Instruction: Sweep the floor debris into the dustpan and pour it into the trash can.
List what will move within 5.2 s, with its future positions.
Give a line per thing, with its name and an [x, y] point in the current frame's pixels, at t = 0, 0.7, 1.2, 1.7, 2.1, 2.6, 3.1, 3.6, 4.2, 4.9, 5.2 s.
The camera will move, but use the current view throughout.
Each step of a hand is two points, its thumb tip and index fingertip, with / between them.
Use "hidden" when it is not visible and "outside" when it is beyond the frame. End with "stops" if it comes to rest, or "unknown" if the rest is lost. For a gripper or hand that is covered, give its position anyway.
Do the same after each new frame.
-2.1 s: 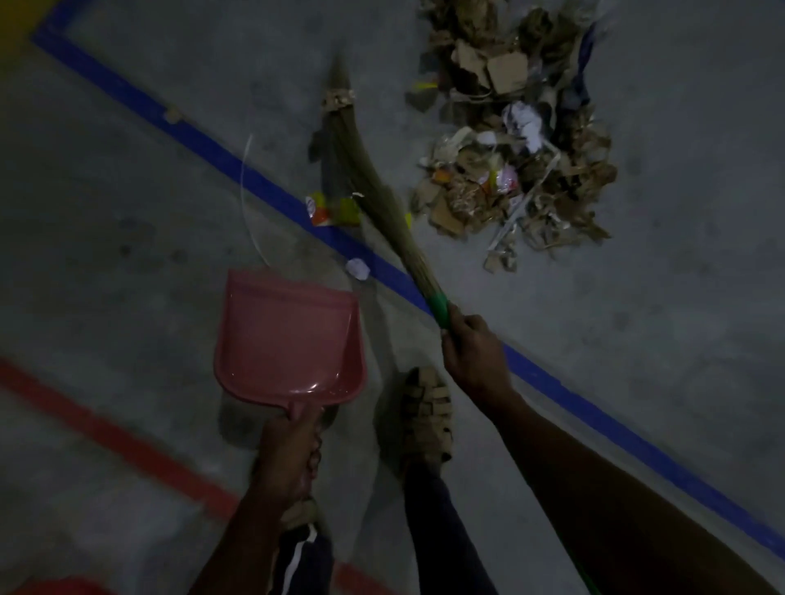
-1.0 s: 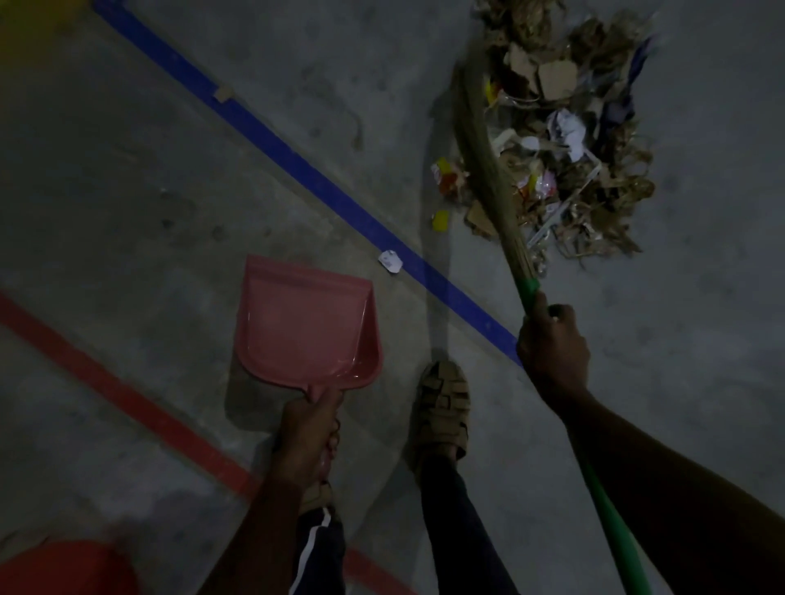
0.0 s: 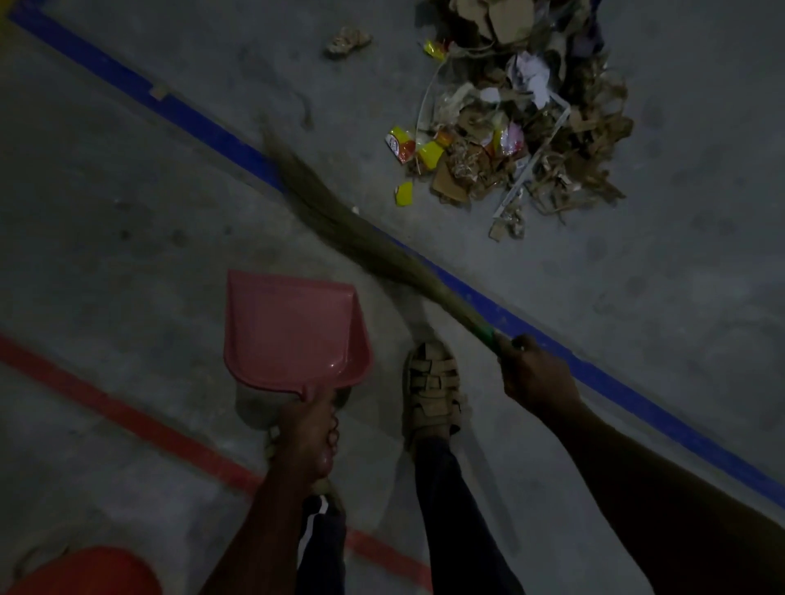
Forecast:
pink plastic dustpan: [296, 334] [296, 266] [214, 199] [131, 191] [159, 73] outside outside [364, 38] [402, 145] [420, 193] [424, 187]
straw broom with green handle: [417, 277] [502, 151] [309, 101] [211, 100] [372, 17] outside outside [518, 129] [576, 144] [555, 181] [535, 201]
pile of cardboard and paper scraps: [521, 110] [521, 110] [521, 110] [521, 110] [521, 110] [521, 110] [521, 110] [551, 115] [525, 116] [508, 124] [503, 121]
left hand: [330, 383]/[330, 408] [329, 319]/[335, 349] [261, 244]/[265, 273] [182, 236]/[179, 256] [196, 139]/[192, 162] [307, 75]/[302, 85] [353, 59]/[349, 76] [366, 107]/[357, 127] [378, 193]/[359, 204] [384, 229]/[374, 236] [390, 220]/[375, 225]
right hand: [502, 359]/[502, 330] [538, 253]/[548, 222] [363, 178]/[366, 151] [294, 160]/[296, 140] [424, 114]/[431, 102] [431, 44]/[441, 50] [464, 36]/[464, 48] [528, 229]/[549, 208] [552, 255]/[597, 226] [529, 270]/[557, 245] [516, 299]/[541, 275]

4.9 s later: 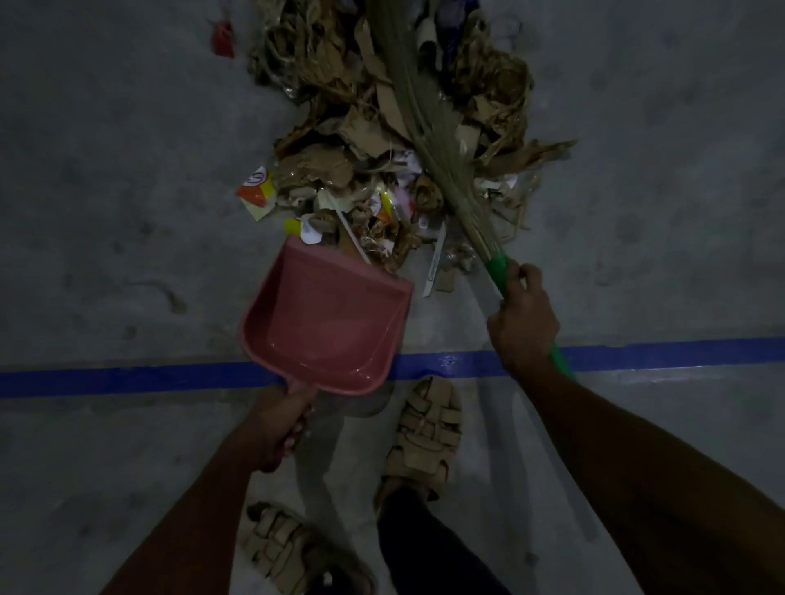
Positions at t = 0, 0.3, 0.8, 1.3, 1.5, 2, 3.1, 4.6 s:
pink plastic dustpan: [328, 319] [327, 310] [329, 302] [343, 274] [340, 278] [322, 314] [320, 303] [275, 279]
straw broom with green handle: [464, 199] [458, 232] [520, 220] [467, 253] [454, 253] [521, 240] [511, 280] [406, 287]
pile of cardboard and paper scraps: [386, 129] [380, 130] [374, 142] [361, 128] [373, 129] [362, 149] [335, 160] [337, 156]
left hand: [315, 385]/[307, 411] [315, 372]/[300, 398] [308, 363]/[297, 383] [321, 329]/[306, 347] [321, 332]/[302, 350] [301, 369]/[289, 393] [309, 352]/[287, 377] [277, 354]/[253, 382]
right hand: [501, 313]/[513, 267] [508, 354]/[517, 311] [524, 320]/[544, 281] [506, 372]/[512, 334] [503, 379]/[510, 336] [525, 332]/[547, 294] [513, 378]/[535, 341] [496, 453]/[501, 393]

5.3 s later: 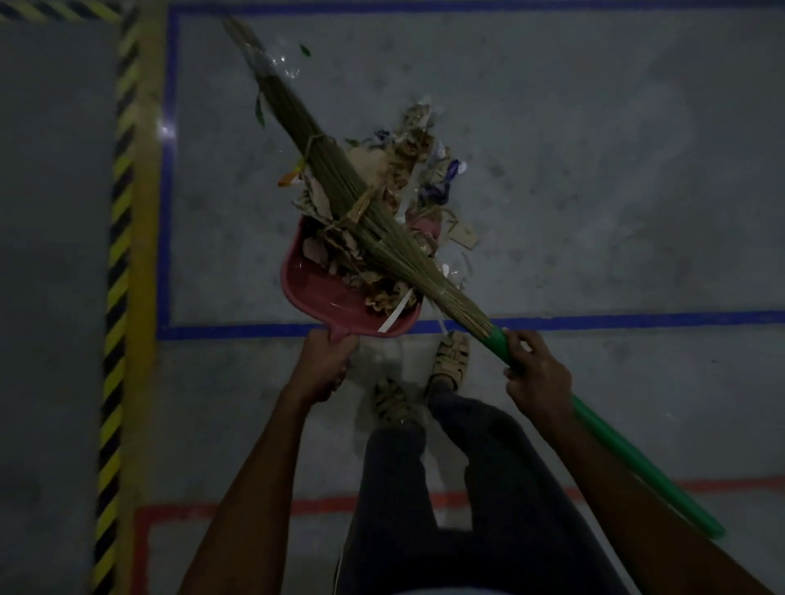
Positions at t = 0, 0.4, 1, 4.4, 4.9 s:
pink plastic dustpan: [343, 287] [251, 373] outside outside outside
straw broom with green handle: [423, 276] [390, 309] [364, 485] [410, 542] [430, 508]
pile of cardboard and paper scraps: [362, 221] [240, 287] outside [395, 187] [395, 187]
left hand: [355, 342]/[348, 353] [292, 429]/[279, 462] outside outside [494, 572]/[514, 574]
right hand: [508, 382]/[504, 340] [519, 397]/[497, 348] [529, 455]/[468, 427] [454, 484]/[427, 484] [465, 468]/[451, 460]

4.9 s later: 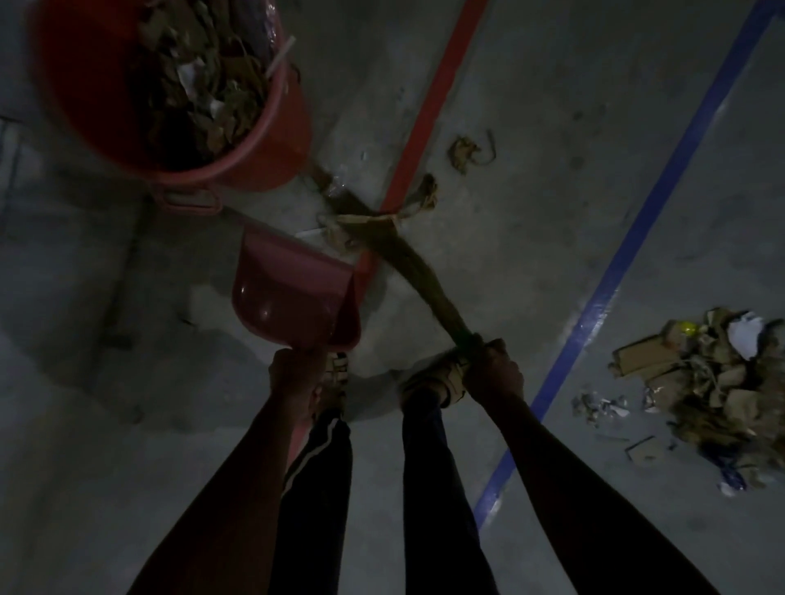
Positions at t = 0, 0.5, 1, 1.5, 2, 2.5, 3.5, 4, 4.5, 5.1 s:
pink plastic dustpan: [297, 292] [316, 289] [383, 243] [404, 223] [439, 243] [512, 271] [599, 296] [636, 266] [650, 250] [600, 247]
straw broom with green handle: [423, 282] [540, 292] [555, 292] [489, 243] [611, 341] [694, 425] [687, 371] [704, 295] [683, 395] [630, 304]
pile of cardboard and paper scraps: [711, 393] [711, 393] [711, 393] [711, 393] [711, 393] [711, 393] [711, 393] [711, 393] [733, 403] [744, 408]
left hand: [328, 337]/[320, 364] [335, 335]/[324, 364] [388, 300]/[372, 324] [407, 279]/[393, 300] [436, 295]/[420, 307] [483, 322]/[467, 331] [549, 338]/[537, 348] [589, 308]/[578, 317] [597, 283]/[579, 287] [542, 286]/[538, 291]
right hand: [470, 361]/[476, 343] [528, 412]/[552, 385] [527, 399]/[552, 371] [490, 305]/[504, 290] [573, 373]/[579, 380] [612, 488]/[648, 485] [636, 424]/[652, 417] [666, 359]/[678, 351] [656, 402]/[659, 404] [558, 368]/[584, 357]

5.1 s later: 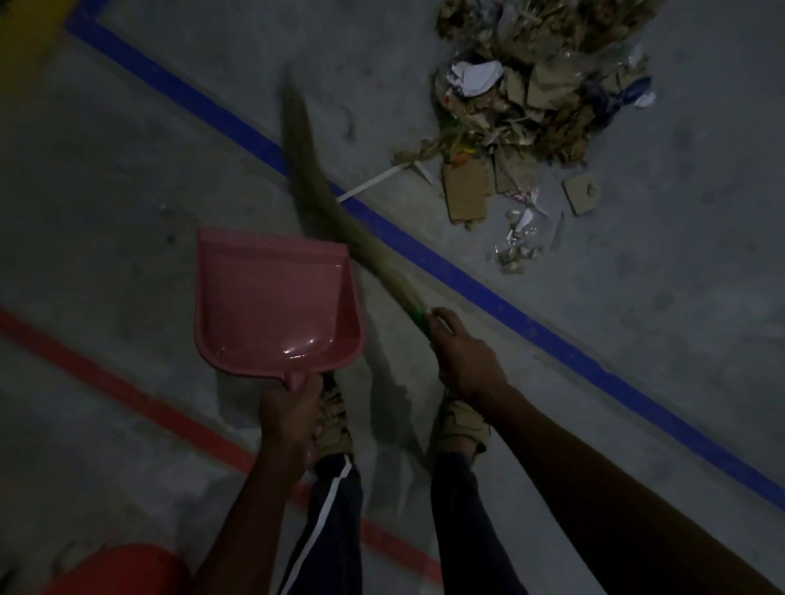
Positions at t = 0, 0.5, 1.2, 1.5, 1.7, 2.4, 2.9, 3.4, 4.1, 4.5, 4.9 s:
pink plastic dustpan: [277, 304] [354, 280] [438, 285] [467, 282] [471, 287] [483, 273] [456, 258] [423, 180] [451, 155] [443, 164] [439, 145]
straw broom with green handle: [368, 252] [538, 230] [592, 264] [573, 339] [600, 316] [664, 332] [599, 283] [661, 173] [637, 57] [606, 102] [558, 159]
pile of cardboard and paper scraps: [534, 92] [534, 92] [534, 92] [534, 92] [534, 92] [534, 92] [534, 92] [534, 92] [547, 60] [530, 72] [518, 97]
left hand: [317, 379]/[319, 393] [383, 360]/[387, 381] [455, 353]/[451, 371] [479, 349]/[475, 371] [490, 351]/[471, 370] [489, 352]/[471, 359] [452, 339]/[441, 352] [412, 255]/[403, 271] [443, 208]/[444, 214] [426, 216]/[424, 214] [420, 196]/[416, 194]
right hand: [436, 351]/[428, 313] [569, 326]/[569, 287] [635, 373]/[634, 331] [620, 436]/[614, 395] [623, 437]/[631, 396] [647, 462]/[668, 438] [582, 367]/[594, 350] [624, 301]/[653, 271] [620, 171]/[660, 122] [585, 194]/[616, 160] [554, 249]/[573, 222]

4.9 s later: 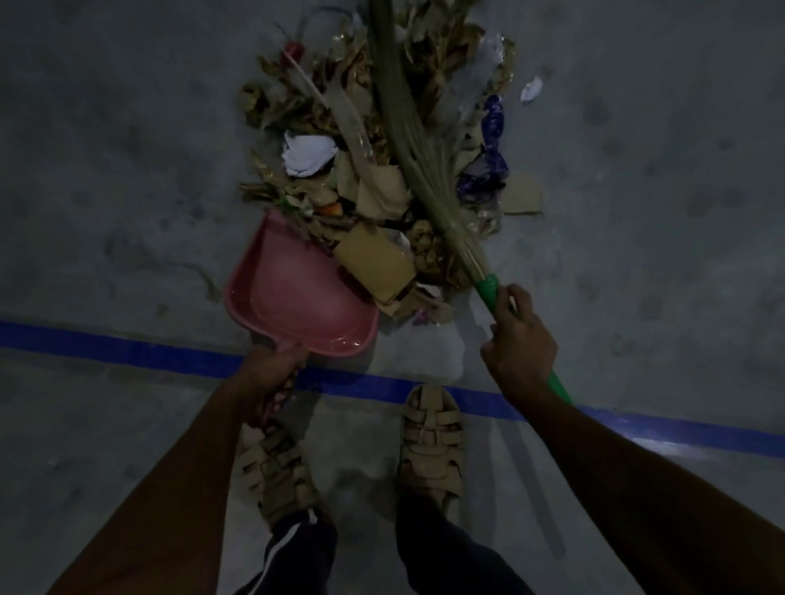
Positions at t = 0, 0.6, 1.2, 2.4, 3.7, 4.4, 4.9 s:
pink plastic dustpan: [300, 292] [300, 295] [333, 267] hidden hidden hidden hidden
straw broom with green handle: [451, 231] [513, 235] [455, 263] hidden hidden hidden hidden
pile of cardboard and paper scraps: [380, 159] [376, 176] [364, 191] hidden hidden hidden hidden
left hand: [306, 360]/[295, 372] [307, 357]/[297, 374] [336, 321]/[327, 333] unknown
right hand: [493, 342]/[501, 300] [517, 325]/[538, 284] [489, 365]/[496, 328] unknown

